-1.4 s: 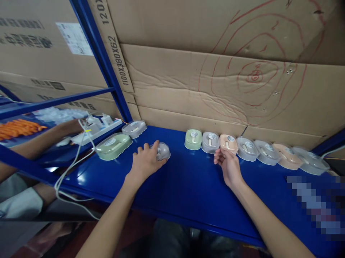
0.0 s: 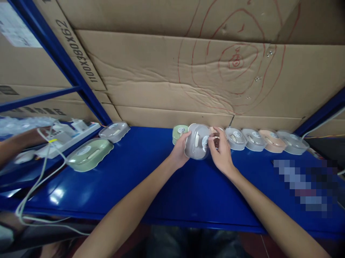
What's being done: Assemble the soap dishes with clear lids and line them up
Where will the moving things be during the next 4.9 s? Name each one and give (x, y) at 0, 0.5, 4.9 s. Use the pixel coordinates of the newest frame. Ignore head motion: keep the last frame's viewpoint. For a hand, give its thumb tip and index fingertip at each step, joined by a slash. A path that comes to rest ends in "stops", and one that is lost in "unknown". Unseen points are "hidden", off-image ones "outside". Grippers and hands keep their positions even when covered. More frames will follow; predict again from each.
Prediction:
clear lid with sticker: (201, 142) (200, 143) (199, 163)
right hand: (208, 138)/(210, 127) (191, 152)/(204, 127) (197, 161)/(196, 131)

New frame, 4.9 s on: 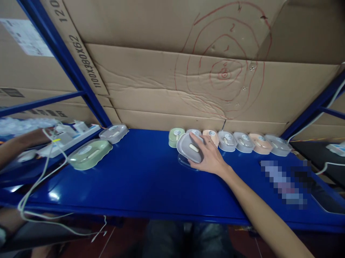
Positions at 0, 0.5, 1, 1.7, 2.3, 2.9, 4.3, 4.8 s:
grey soap dish: (190, 148) (192, 147) (192, 143) (205, 135) (192, 140) (183, 147) (174, 141) (180, 144)
clear lid with sticker: (187, 162) (187, 162) (187, 162) (187, 162) (187, 162) hidden (191, 145) (189, 147)
cream soap dish base: hidden hidden hidden (166, 138) (177, 143) (180, 150) hidden hidden
right hand: (190, 160)/(190, 133) (189, 161)/(190, 132) (189, 151)/(193, 131) (200, 143)/(208, 126) (190, 144)/(198, 129) (180, 155)/(188, 135) (185, 152)/(197, 131) (183, 156)/(194, 132)

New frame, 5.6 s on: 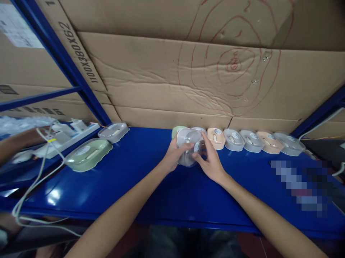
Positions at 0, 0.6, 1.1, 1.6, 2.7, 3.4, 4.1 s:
grey soap dish: (188, 146) (195, 142) (158, 129) (162, 138) stops
clear lid with sticker: (194, 148) (196, 142) (159, 127) (163, 135) stops
green soap dish: (88, 156) (88, 156) (88, 156) (88, 156) (88, 156) (100, 154) (199, 139)
clear lid with sticker: (87, 152) (87, 152) (87, 152) (87, 152) (87, 152) (100, 151) (198, 138)
left hand: (196, 143)/(191, 133) (196, 143)/(194, 135) (157, 120)/(157, 125) (157, 130)/(154, 133) (138, 127)/(130, 125) (115, 157)/(92, 148) (203, 152)/(197, 130)
right hand: (190, 153)/(200, 131) (197, 143)/(197, 141) (195, 146)/(192, 151) (187, 156)/(187, 161) (185, 158)/(186, 163) (184, 159)/(185, 163) (201, 141)/(200, 139)

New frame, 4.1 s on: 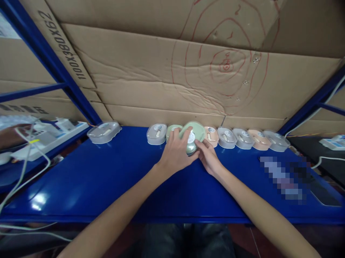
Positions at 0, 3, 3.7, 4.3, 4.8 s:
green soap dish: (192, 137) (177, 141) (180, 140) (177, 140) (166, 133)
clear lid with sticker: (192, 136) (178, 141) (180, 140) (202, 140) (199, 158)
left hand: (197, 149)/(191, 128) (170, 126)/(184, 127) (172, 128)/(186, 128) (169, 127)/(181, 128) (155, 125)/(166, 121)

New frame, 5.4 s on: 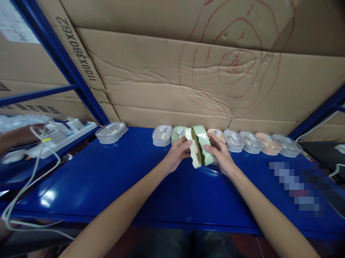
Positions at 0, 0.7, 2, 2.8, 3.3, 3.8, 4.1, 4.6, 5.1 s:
green soap dish: (203, 145) (206, 140) (192, 150) (182, 143) (177, 140) (185, 146) (191, 150) (192, 151) (188, 147)
clear lid with sticker: (211, 168) (211, 168) (211, 168) (203, 155) (204, 161) (201, 148) (200, 150) (198, 152) (189, 148)
cream soap dish base: (192, 148) (179, 139) (183, 150) hidden hidden hidden hidden hidden hidden
left hand: (193, 140)/(197, 138) (170, 126)/(185, 127) (184, 138)/(194, 137) (182, 133)/(185, 134) (174, 129)/(177, 129) unknown
right hand: (202, 145)/(200, 133) (206, 138)/(205, 131) (187, 154)/(196, 137) (193, 154)/(196, 143) (204, 171)/(199, 153) (194, 151)/(205, 130) (192, 154)/(202, 132) (192, 152)/(201, 133) (196, 149)/(197, 144)

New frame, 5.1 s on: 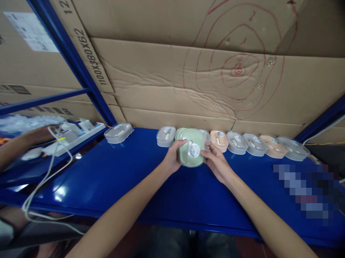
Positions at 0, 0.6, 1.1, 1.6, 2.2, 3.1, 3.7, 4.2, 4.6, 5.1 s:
green soap dish: (191, 148) (169, 124) (148, 134) stops
clear lid with sticker: (192, 149) (170, 123) (149, 131) stops
grey soap dish: (119, 133) (119, 133) (119, 133) (118, 132) (119, 122) (197, 151) (192, 149) (186, 146) (175, 137) (178, 138)
clear lid with sticker: (118, 130) (118, 130) (118, 130) (117, 129) (118, 120) (198, 149) (200, 149) (208, 148) (207, 149) (197, 161)
left hand: (189, 139)/(191, 139) (166, 122)/(160, 119) (144, 130)/(142, 131) (129, 127)/(121, 125) (129, 126)/(115, 119) (189, 134)/(198, 139) (195, 140)/(196, 137) (185, 131)/(194, 136) (164, 124)/(176, 124) (170, 125)/(178, 127)
right hand: (199, 150)/(200, 145) (203, 145)/(201, 145) (201, 147)/(198, 151) (200, 147)/(197, 152) (197, 149)/(195, 153) (205, 151)/(200, 140) (199, 151)/(203, 134) (214, 139)/(207, 136) (200, 155)/(202, 136) (195, 164)/(192, 149)

